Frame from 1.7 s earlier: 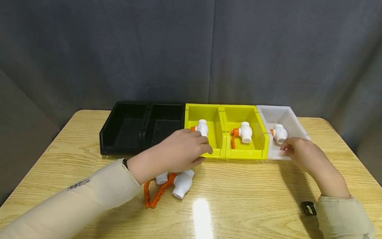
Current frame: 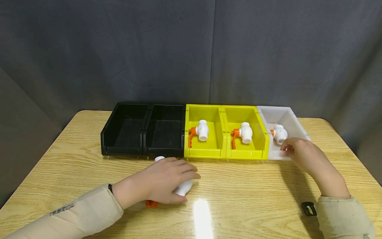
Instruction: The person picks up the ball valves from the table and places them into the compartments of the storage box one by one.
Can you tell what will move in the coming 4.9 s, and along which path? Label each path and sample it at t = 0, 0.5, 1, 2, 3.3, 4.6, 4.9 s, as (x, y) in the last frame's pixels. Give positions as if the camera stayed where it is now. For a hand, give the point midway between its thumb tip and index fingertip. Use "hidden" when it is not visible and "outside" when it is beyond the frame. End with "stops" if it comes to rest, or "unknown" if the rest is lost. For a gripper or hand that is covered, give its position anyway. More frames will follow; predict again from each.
white ball valve with orange handle: (183, 186) (182, 186) (183, 186) (183, 185) (161, 148) (166, 120) (166, 120)
left hand: (195, 185) (192, 186) (192, 188) (192, 188) (171, 153) (176, 123) (176, 123)

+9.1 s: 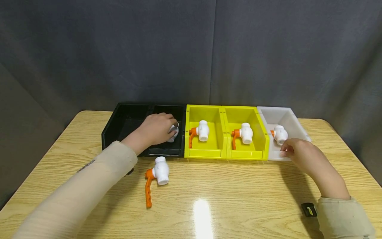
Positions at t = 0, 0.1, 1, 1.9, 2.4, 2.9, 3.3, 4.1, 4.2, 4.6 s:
left hand: (178, 129) (177, 129) (175, 144) (171, 155) (172, 161) (170, 166) (170, 168) (172, 171) stops

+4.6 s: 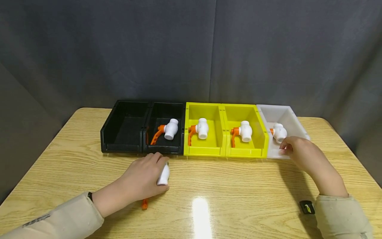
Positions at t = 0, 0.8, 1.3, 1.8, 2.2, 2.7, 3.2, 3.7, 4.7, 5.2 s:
white ball valve with orange handle: (161, 174) (152, 174) (147, 171) (138, 162) (132, 154) (127, 141) (120, 123) (122, 116) (130, 117) (132, 120)
left hand: (171, 171) (162, 169) (156, 165) (148, 157) (142, 151) (138, 138) (130, 122) (132, 116) (140, 116) unknown

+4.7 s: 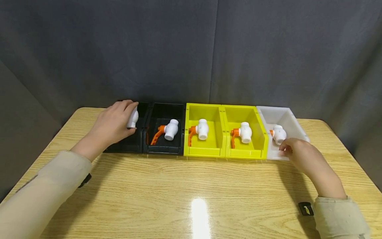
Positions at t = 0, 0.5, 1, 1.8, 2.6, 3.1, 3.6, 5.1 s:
white ball valve with orange handle: (131, 118) (133, 120) (134, 122) (136, 126) stops

